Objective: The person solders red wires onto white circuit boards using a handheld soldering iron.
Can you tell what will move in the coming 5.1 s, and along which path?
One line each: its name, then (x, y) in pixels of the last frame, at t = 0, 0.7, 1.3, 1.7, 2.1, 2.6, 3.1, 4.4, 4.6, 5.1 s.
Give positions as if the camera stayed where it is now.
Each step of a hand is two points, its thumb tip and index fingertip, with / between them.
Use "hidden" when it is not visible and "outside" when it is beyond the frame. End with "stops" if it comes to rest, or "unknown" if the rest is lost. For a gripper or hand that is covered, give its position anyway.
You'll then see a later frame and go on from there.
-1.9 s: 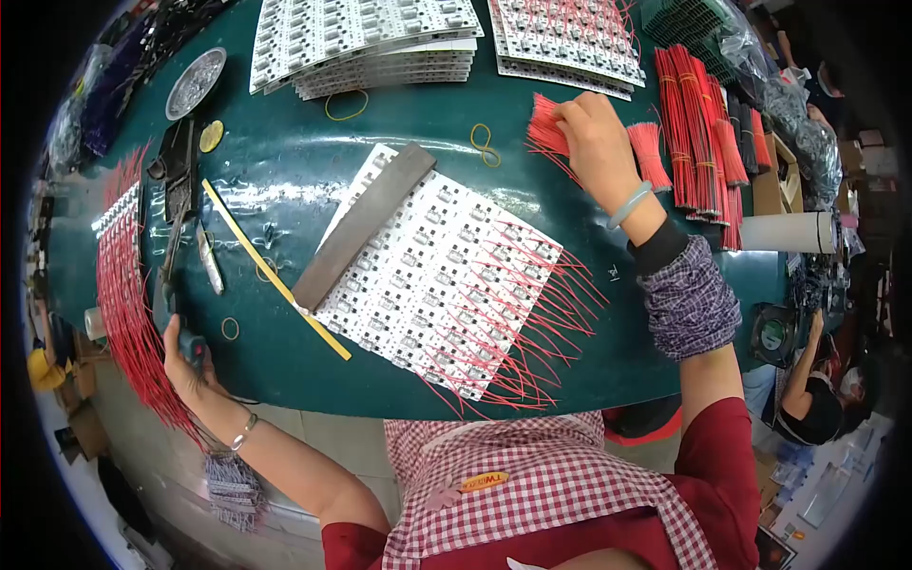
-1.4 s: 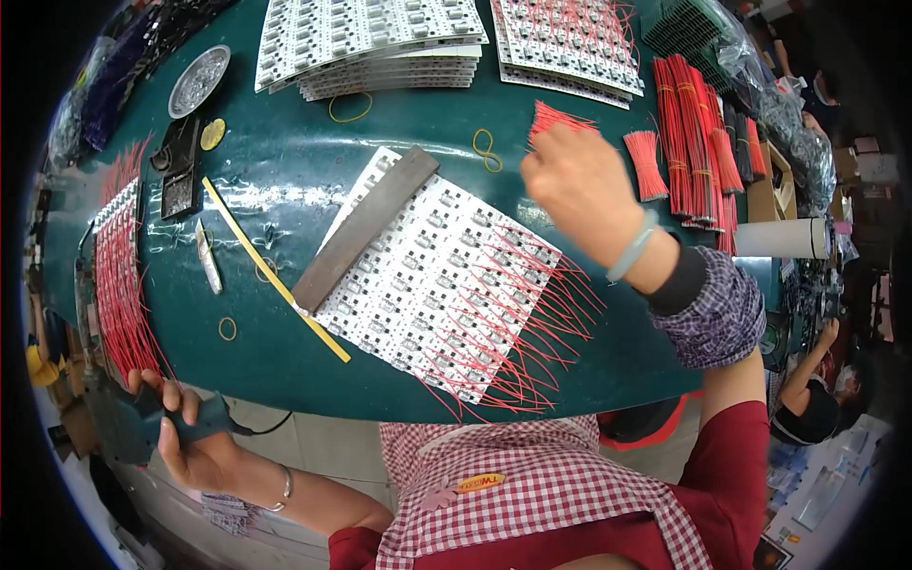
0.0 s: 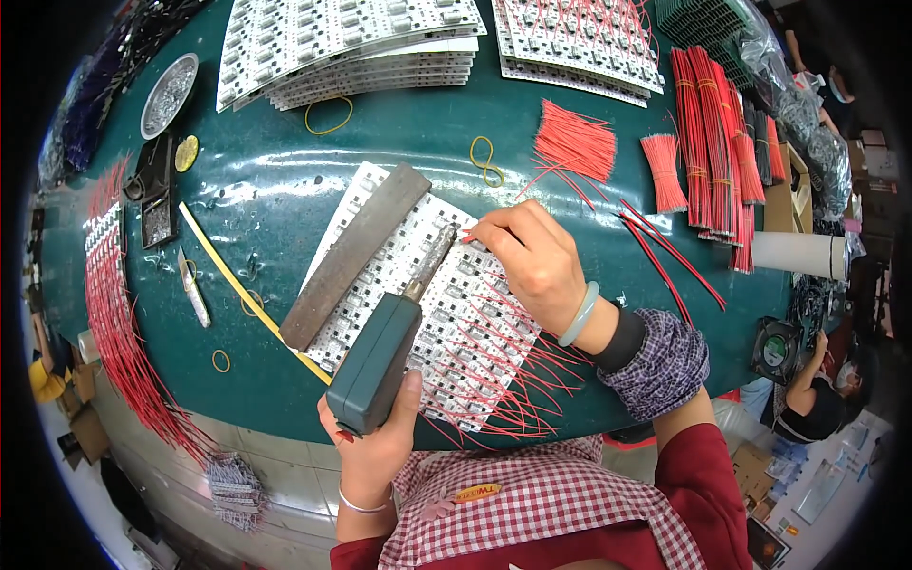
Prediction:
dark green soldering gun: (383, 346) (385, 347) (372, 354) (376, 352) (385, 346) (369, 351) (380, 349) (360, 352) (361, 357) (372, 353)
left hand: (413, 374)/(395, 362) (416, 377)/(399, 366) (407, 380)/(387, 365) (404, 382)/(380, 354) (416, 376)/(399, 365) (402, 378)/(378, 361) (414, 382)/(397, 365) (396, 382)/(367, 352) (395, 385)/(362, 352) (398, 384)/(375, 356)

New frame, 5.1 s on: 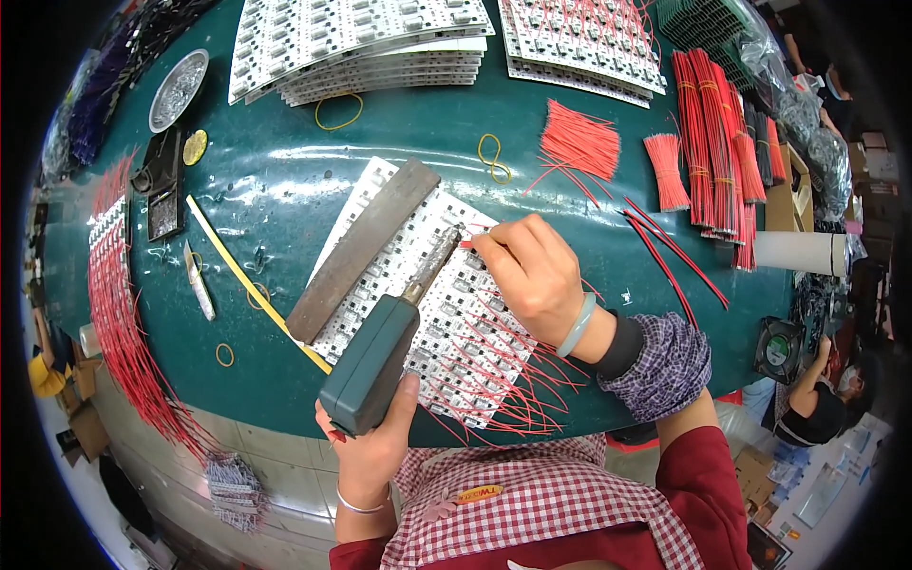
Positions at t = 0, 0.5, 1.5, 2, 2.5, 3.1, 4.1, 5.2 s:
dark green soldering gun: (378, 348) (382, 345) (368, 362) (375, 362) (365, 370) (368, 369) (380, 368) (368, 383)
small bunch of short red wires: (469, 244) (469, 244) (466, 251) (465, 252) (467, 251) (460, 258) (459, 259) (454, 271)
left hand: (404, 379)/(380, 351) (413, 376)/(396, 364) (393, 392)/(365, 360) (406, 393)/(390, 382) (394, 398)/(372, 371) (393, 399)/(367, 367) (399, 398)/(385, 381) (396, 410)/(377, 393)
right hand: (495, 261)/(483, 238) (493, 262)/(482, 237) (490, 272)/(473, 248) (494, 266)/(472, 250) (493, 269)/(472, 250) (484, 280)/(468, 262) (483, 288)/(468, 260) (482, 285)/(462, 274)

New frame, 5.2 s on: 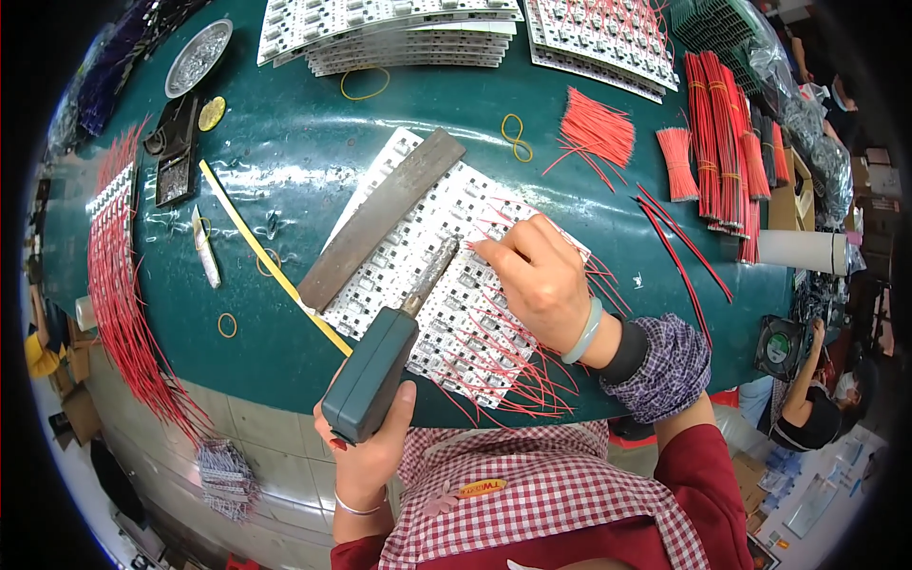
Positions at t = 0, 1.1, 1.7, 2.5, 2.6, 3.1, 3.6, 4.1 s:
dark green soldering gun: (379, 358) (367, 367) (382, 362) (366, 372) (369, 371) (385, 359) (359, 371) (362, 376)
small bunch of short red wires: (473, 245) (472, 259) (469, 257) (468, 252) (469, 253) (468, 253) (467, 254) (465, 263)
left hand: (407, 386)/(387, 368) (401, 391)/(379, 375) (405, 391)/(387, 374) (390, 398)/(376, 376) (400, 396)/(382, 383) (406, 388)/(390, 370) (386, 394)/(366, 369) (389, 400)/(370, 374)
right hand: (500, 261)/(482, 248) (498, 279)/(485, 257) (484, 267)/(477, 262) stops

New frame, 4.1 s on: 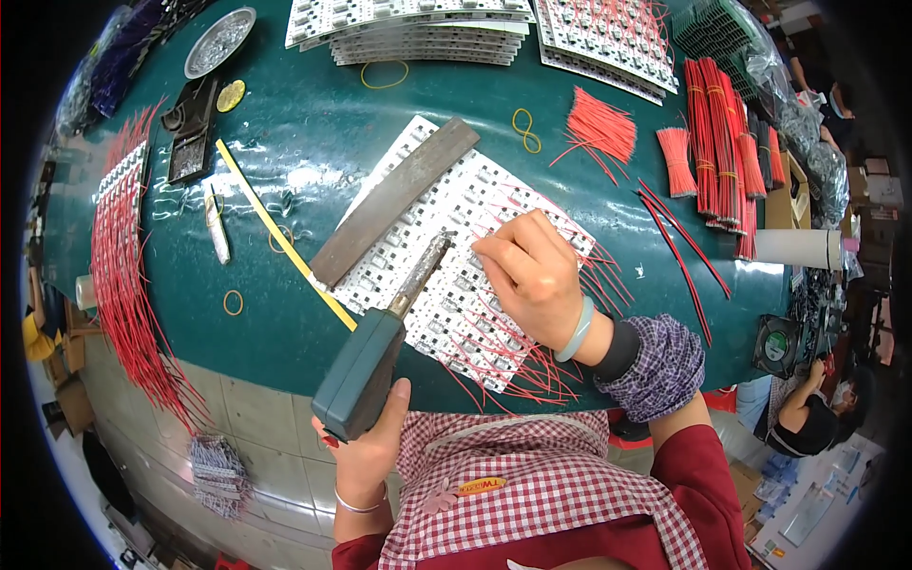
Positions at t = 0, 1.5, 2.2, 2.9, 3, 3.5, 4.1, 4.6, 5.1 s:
dark green soldering gun: (368, 358) (375, 358) (381, 359) (368, 366) (370, 367) (380, 366) (384, 365) (359, 376) (348, 371)
left hand: (394, 383)/(376, 357) (407, 385)/(390, 369) (412, 387)/(395, 375) (394, 393)/(374, 362) (396, 394)/(376, 363) (409, 391)/(392, 379) (409, 391)/(393, 379) (388, 398)/(370, 380) (389, 394)/(365, 365)
right hand: (488, 252)/(484, 244) (490, 257)/(479, 248) (499, 264)/(479, 246) (487, 266)/(483, 260) (484, 266)/(482, 260) (482, 266)/(480, 265) (480, 270)/(480, 269) (482, 271)/(481, 272) (474, 326)/(455, 285)

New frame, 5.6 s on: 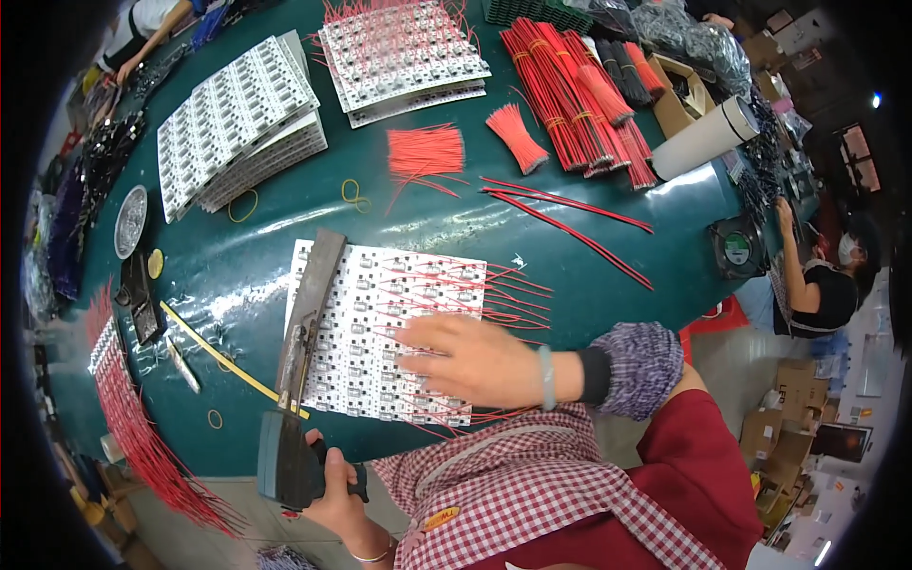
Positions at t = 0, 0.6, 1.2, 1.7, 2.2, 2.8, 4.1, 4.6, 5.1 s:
dark green soldering gun: (289, 439) (287, 436) (288, 436) (291, 436) (292, 443) (325, 460) (356, 452) (348, 462) (349, 462)
small bunch of short red wires: hidden hidden (417, 147) (415, 143) (393, 164) (385, 351) (387, 354) (386, 355) (384, 364)
left hand: (328, 449)/(299, 432) (329, 442)/(297, 426) (331, 443)/(300, 425) (333, 442)/(300, 425) (336, 448)/(302, 429) (362, 470)/(325, 446) (381, 465)/(368, 457) (378, 473)/(351, 453) (377, 471)/(361, 463)
right hand: (430, 385)/(407, 363) (420, 169)/(417, 165) (427, 155)/(423, 150) (426, 140)/(418, 136) (419, 177)/(417, 174) (413, 347)/(396, 345) (418, 348)/(394, 345) (417, 351)/(392, 346) (410, 367)/(389, 360)

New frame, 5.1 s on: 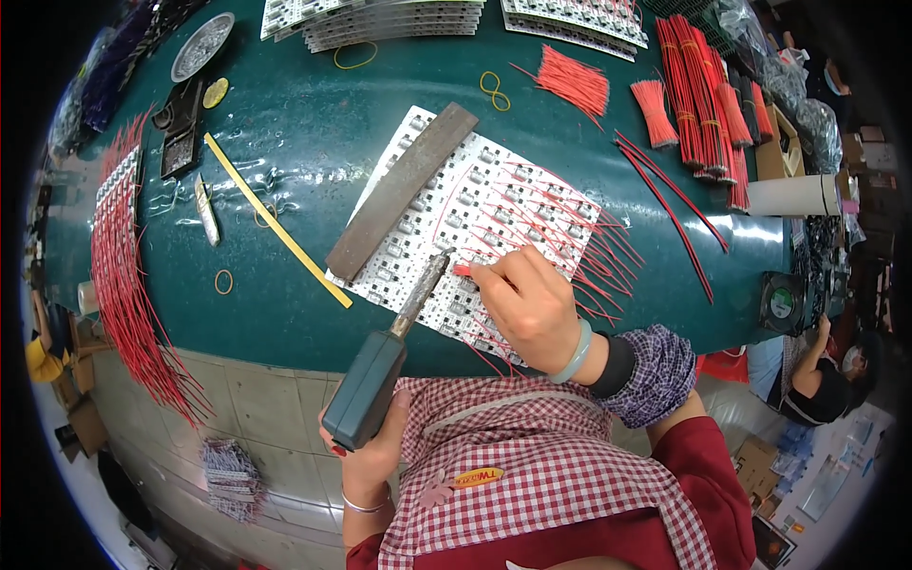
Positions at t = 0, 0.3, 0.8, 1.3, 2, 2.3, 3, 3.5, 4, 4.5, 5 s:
dark green soldering gun: (370, 373) (377, 371) (375, 368) (360, 378) (366, 385) (368, 382) (355, 394) (364, 390) (371, 388) (356, 397) (352, 399)
small bunch of short red wires: (465, 271) (464, 268) (464, 266) (462, 270) (459, 279) (459, 278) (460, 287) (452, 287) (453, 286) (453, 285) (493, 328)
left hand: (400, 393)/(384, 378) (400, 391)/(386, 376) (393, 389)/(383, 377) (386, 398)/(365, 366) (393, 403)/(377, 390) (390, 403)/(377, 388) (382, 412)/(359, 382) (390, 407)/(377, 394) (391, 405)/(381, 394) (382, 411)/(361, 384) (376, 414)/(354, 387)
right hand: (488, 285)/(477, 268) (484, 283)/(476, 268) (488, 290)/(476, 263) (487, 287)/(477, 267) (490, 291)/(474, 278) (487, 289)/(475, 277) (486, 298)/(473, 284) (471, 302)/(462, 289) (468, 301)/(461, 289) (467, 299)/(462, 289) (520, 344)/(511, 330)

